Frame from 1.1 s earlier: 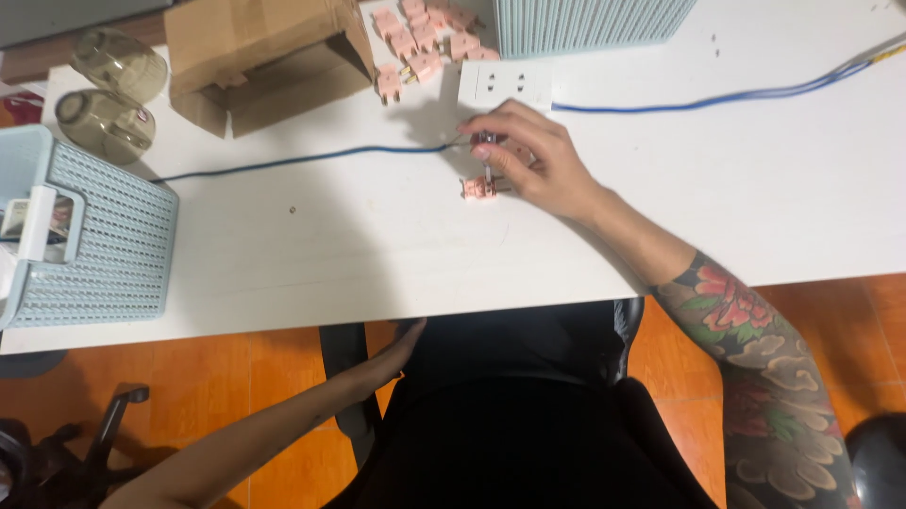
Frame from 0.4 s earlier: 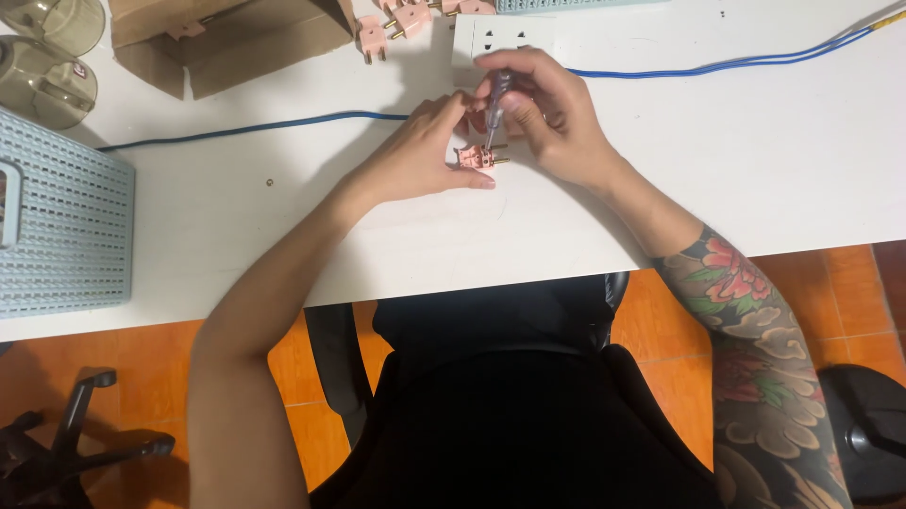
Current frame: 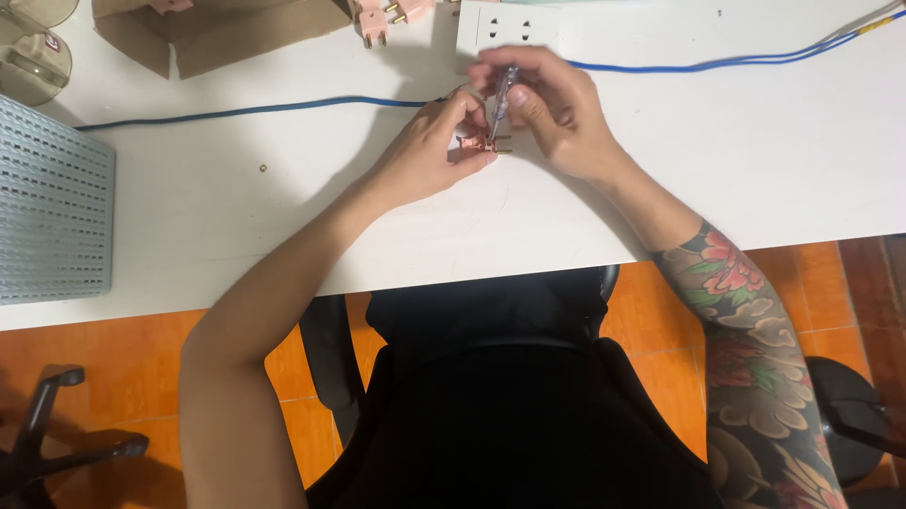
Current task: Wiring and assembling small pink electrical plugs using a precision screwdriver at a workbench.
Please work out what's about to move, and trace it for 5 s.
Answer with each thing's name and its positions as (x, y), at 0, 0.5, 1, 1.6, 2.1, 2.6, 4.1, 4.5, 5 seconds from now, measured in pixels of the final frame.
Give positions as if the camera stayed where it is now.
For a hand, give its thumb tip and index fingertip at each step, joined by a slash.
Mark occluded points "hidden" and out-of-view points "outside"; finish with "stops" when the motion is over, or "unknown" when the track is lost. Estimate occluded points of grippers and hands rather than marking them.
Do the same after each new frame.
clear-handled precision screwdriver: (501, 100) (491, 109) (503, 103) (528, 50) (520, 81) (511, 91) (489, 89) stops
dark blue cable with stripped end: (266, 107) (266, 107) (266, 107) (266, 107) (270, 110) (261, 120) (265, 134) stops
brass plug pin: (503, 137) (499, 137) (501, 135) (498, 133) (498, 133) (498, 133) (495, 134) (492, 129) (482, 110)
left hand: (492, 157)/(474, 128) (490, 152)/(475, 125) (492, 154)/(469, 123) (468, 121)/(455, 102) (446, 115)/(436, 92) (418, 84)/(415, 91) (471, 159)/(455, 137) (469, 158)/(455, 134) (457, 115)/(450, 116)
right hand: (511, 90)/(485, 57) (483, 114)/(477, 79) (508, 93)/(495, 56) (533, 38)/(552, 22) (547, 87)/(535, 77) (535, 87)/(536, 71) (494, 141)/(497, 128) (495, 137)/(499, 124) (495, 117)/(487, 110)

